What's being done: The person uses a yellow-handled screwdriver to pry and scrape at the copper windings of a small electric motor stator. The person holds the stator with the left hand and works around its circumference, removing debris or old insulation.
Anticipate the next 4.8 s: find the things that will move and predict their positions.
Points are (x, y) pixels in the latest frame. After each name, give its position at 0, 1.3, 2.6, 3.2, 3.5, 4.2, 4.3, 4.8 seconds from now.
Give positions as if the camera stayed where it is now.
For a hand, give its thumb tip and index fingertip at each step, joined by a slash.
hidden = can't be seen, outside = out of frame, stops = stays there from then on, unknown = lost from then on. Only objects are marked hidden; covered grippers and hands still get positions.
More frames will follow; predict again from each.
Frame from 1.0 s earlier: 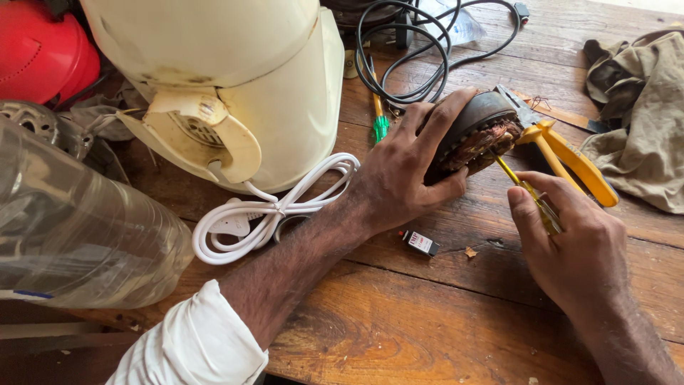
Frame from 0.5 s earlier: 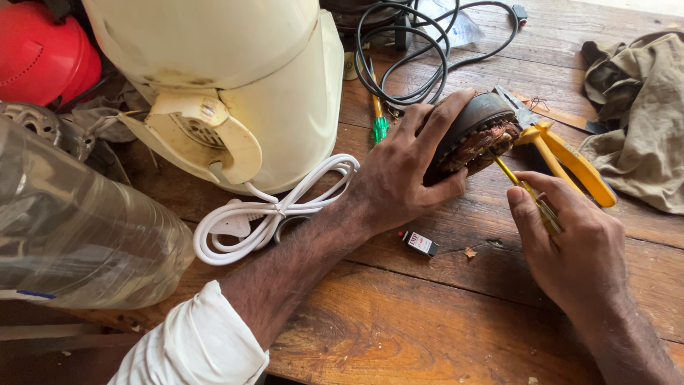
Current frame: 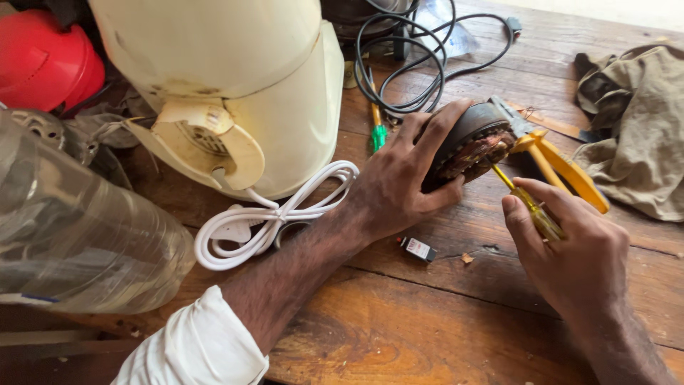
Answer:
yellow-handled screwdriver: (527, 202) (535, 216) (526, 221) (542, 210) (540, 209) (523, 217) (526, 214) (541, 210)
left hand: (464, 184)/(462, 102) (479, 190)/(458, 97) (483, 203)/(456, 102) (479, 189)/(458, 96) (479, 187)/(460, 96) (476, 192)/(457, 95) (475, 189)/(457, 95) (479, 183)/(481, 125)
right hand: (514, 200)/(525, 182) (521, 210)/(535, 198) (510, 210)/(517, 193) (530, 209)/(551, 199) (525, 208)/(544, 197) (503, 210)/(518, 194) (505, 208)/(521, 193) (523, 203)/(544, 194)

